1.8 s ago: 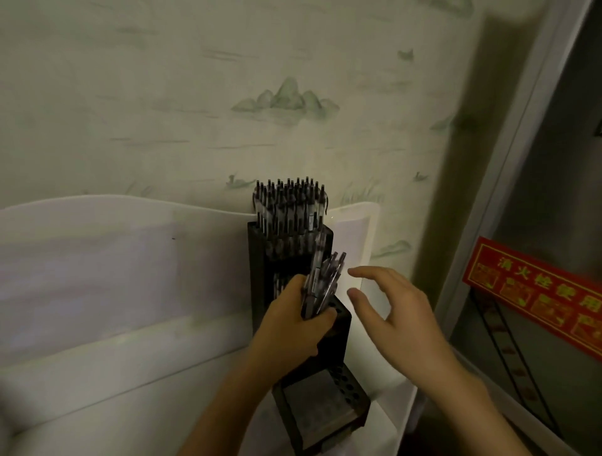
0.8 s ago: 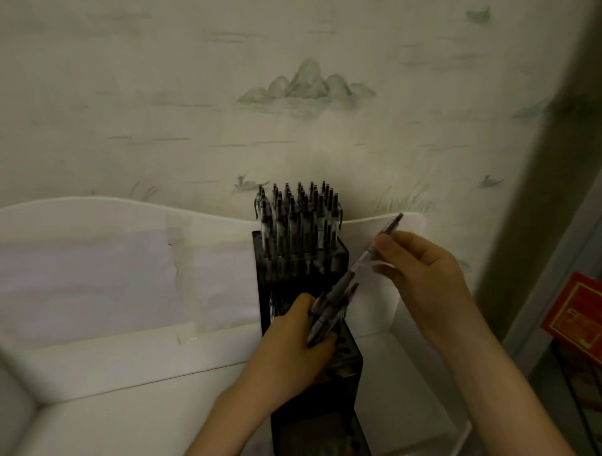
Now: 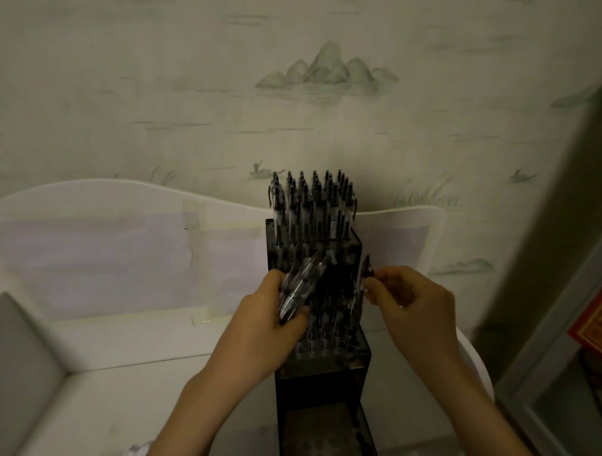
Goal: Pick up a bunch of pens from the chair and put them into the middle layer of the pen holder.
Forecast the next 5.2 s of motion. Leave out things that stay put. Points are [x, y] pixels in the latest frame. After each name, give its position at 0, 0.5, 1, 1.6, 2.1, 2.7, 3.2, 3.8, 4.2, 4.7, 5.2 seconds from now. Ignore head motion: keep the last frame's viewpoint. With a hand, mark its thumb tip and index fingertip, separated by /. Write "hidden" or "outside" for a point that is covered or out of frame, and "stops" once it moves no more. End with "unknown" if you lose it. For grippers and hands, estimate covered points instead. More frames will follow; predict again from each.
bunch of black gel pens: [298, 290] [297, 297] [295, 307] [269, 326] [233, 336] [233, 327] [236, 328] [251, 331] [271, 334] [269, 327] [256, 319]
black gel pen: [360, 290] [355, 311] [352, 315] hidden hidden hidden hidden hidden hidden hidden hidden
black gel pen: hidden hidden hidden hidden [292, 306] [291, 312] [285, 318] [275, 328] hidden hidden hidden
left hand: [305, 306]/[298, 295] [306, 314]/[299, 299] [304, 325]/[296, 310] [278, 347]/[274, 328] [246, 347]/[234, 339] [245, 339]/[235, 329] [248, 340]/[239, 332] [262, 345]/[253, 338] [283, 349]/[275, 336] [281, 345]/[273, 336] [271, 329]/[256, 331]
right hand: [368, 280]/[370, 277] [359, 296]/[360, 296] [357, 309]/[358, 301] [283, 320]/[282, 304] [316, 278]/[309, 272] [302, 301]/[301, 283] [293, 308]/[291, 297] [283, 321]/[285, 319] [286, 330]/[284, 313] [328, 296]/[328, 286] [317, 297]/[317, 288]

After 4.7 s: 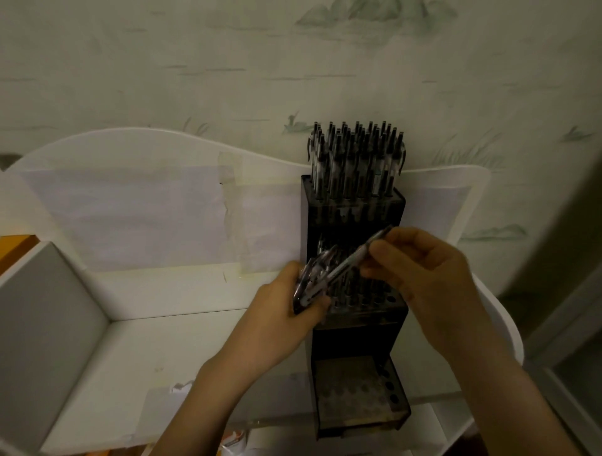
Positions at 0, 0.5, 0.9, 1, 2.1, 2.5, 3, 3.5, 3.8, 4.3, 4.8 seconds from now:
bunch of black gel pens: [313, 278] [303, 270] [306, 271] [310, 272] [343, 280] [342, 283] [296, 281] [308, 282] [325, 285] [347, 279] [326, 258]
black gel pen: [346, 264] [352, 264] [342, 282] [342, 281] hidden hidden hidden hidden hidden hidden hidden
black gel pen: hidden hidden hidden hidden [354, 261] [359, 259] [381, 256] [354, 285] [359, 286] hidden hidden
black gel pen: hidden hidden hidden hidden hidden hidden hidden hidden hidden [376, 263] [393, 264]
left hand: [326, 296]/[318, 287] [316, 280]/[303, 281] [323, 280]/[310, 281] [327, 282]/[314, 281] [364, 296]/[361, 286] [368, 298]/[360, 292] [320, 286]/[306, 299] [332, 286]/[323, 297] [348, 292]/[341, 295] [373, 286]/[362, 290] [334, 261]/[325, 283]
right hand: [382, 246]/[380, 237] [366, 250]/[366, 241] [346, 274]/[347, 265] [348, 272]/[350, 262] [371, 264]/[356, 244] [381, 255]/[365, 246] [400, 241]/[398, 236] [359, 273]/[357, 262] [367, 271]/[366, 259] [395, 254]/[389, 244] [409, 251]/[404, 240]

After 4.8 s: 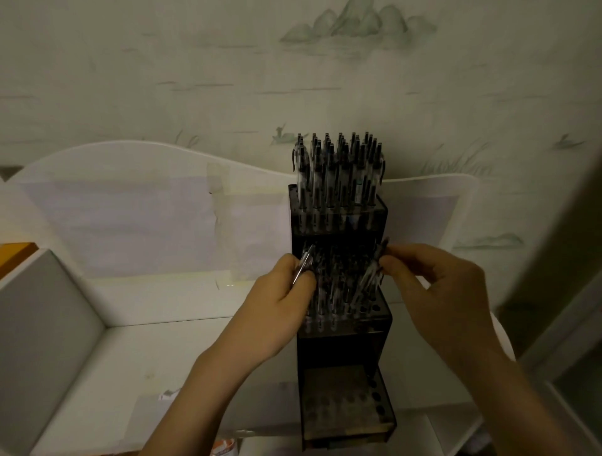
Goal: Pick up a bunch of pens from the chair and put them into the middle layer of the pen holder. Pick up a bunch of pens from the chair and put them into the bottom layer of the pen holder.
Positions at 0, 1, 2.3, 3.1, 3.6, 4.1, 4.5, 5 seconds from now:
bunch of black gel pens: [303, 266] [318, 277] hidden hidden hidden hidden hidden hidden
black gel pen: [370, 273] [351, 289] hidden hidden hidden hidden hidden hidden
black gel pen: hidden hidden [371, 279] [376, 291] hidden hidden hidden hidden
left hand: [311, 269]/[302, 291] [333, 281]/[332, 298] [334, 284]/[329, 241] [346, 299]/[334, 255] [211, 377]/[182, 317] outside unknown
right hand: [385, 260]/[380, 248] [356, 280]/[356, 265] [374, 265]/[372, 253] [377, 278]/[376, 255] [214, 399]/[193, 321] outside unknown

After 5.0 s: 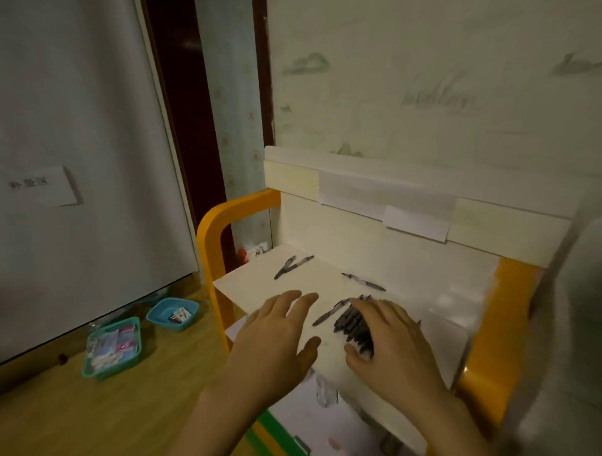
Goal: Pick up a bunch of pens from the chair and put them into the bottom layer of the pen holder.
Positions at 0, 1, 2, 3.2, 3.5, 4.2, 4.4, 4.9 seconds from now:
bunch of black gel pens: [349, 317] [349, 317] [360, 307] [357, 257] [375, 247] outside hidden hidden
left hand: [326, 325]/[322, 276] [348, 315]/[329, 306] [363, 321]/[353, 310] [358, 268]/[356, 263] [375, 259]/[368, 261] outside unknown
right hand: [344, 339]/[352, 293] [368, 322]/[394, 308] [376, 317]/[397, 303] [366, 279]/[386, 258] [377, 270]/[402, 243] unknown

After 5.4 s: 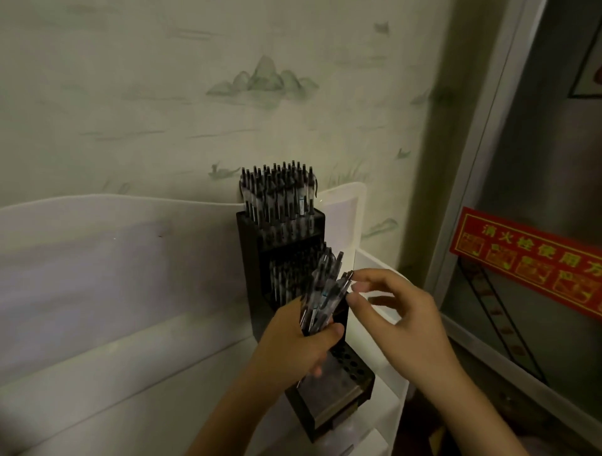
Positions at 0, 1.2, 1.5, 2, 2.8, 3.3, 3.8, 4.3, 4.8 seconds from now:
bunch of black gel pens: [322, 295] [303, 268] [299, 269] [302, 270] [287, 299] [264, 323] [264, 329] [277, 331] [292, 341]
black gel pen: [336, 295] [352, 253] [344, 257] [339, 271] stops
black gel pen: hidden hidden hidden hidden [327, 270] [305, 344] [299, 362] [300, 367] [301, 362]
left hand: [340, 320]/[335, 316] [322, 284]/[321, 286] [320, 284]/[316, 288] [322, 287]/[320, 286] [300, 305]/[297, 322] [281, 328]/[278, 351] [280, 337]/[276, 360] [293, 339]/[291, 360] [310, 352]/[310, 353]
right hand: [350, 296]/[347, 279] [353, 241]/[350, 233] [343, 246]/[340, 241] [339, 264]/[339, 250] [336, 256]/[333, 254] [310, 340]/[310, 336] [299, 360]/[302, 358] [298, 356]/[304, 357] [311, 328]/[299, 314]

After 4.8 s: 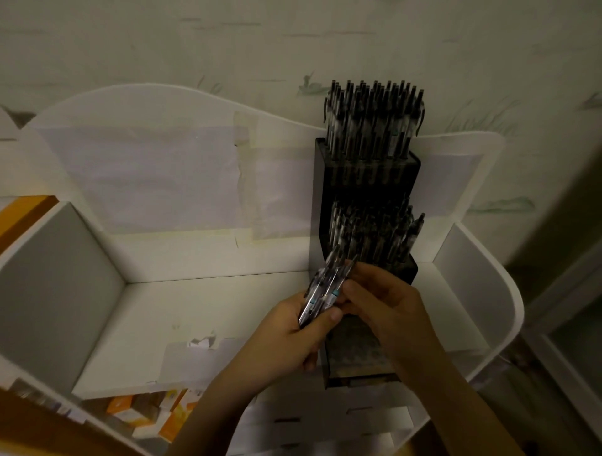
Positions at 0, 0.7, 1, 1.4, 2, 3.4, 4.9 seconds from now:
bunch of black gel pens: [323, 290] [303, 282] [302, 283] [309, 287] [332, 294] [315, 283] [339, 287]
black gel pen: [337, 284] [366, 290] [349, 306] [343, 316] hidden hidden hidden
black gel pen: hidden hidden hidden hidden [341, 297] [359, 317] hidden
left hand: [337, 309]/[337, 310] [318, 296]/[311, 307] [317, 298]/[311, 309] [326, 303]/[320, 312] [348, 314]/[349, 312] [334, 297]/[323, 309] [349, 291]/[352, 311]
right hand: [348, 286]/[340, 267] [383, 279]/[385, 268] [355, 304]/[356, 294] [347, 310]/[350, 302] [353, 288]/[352, 283] [364, 310]/[362, 297] [401, 289]/[401, 277]

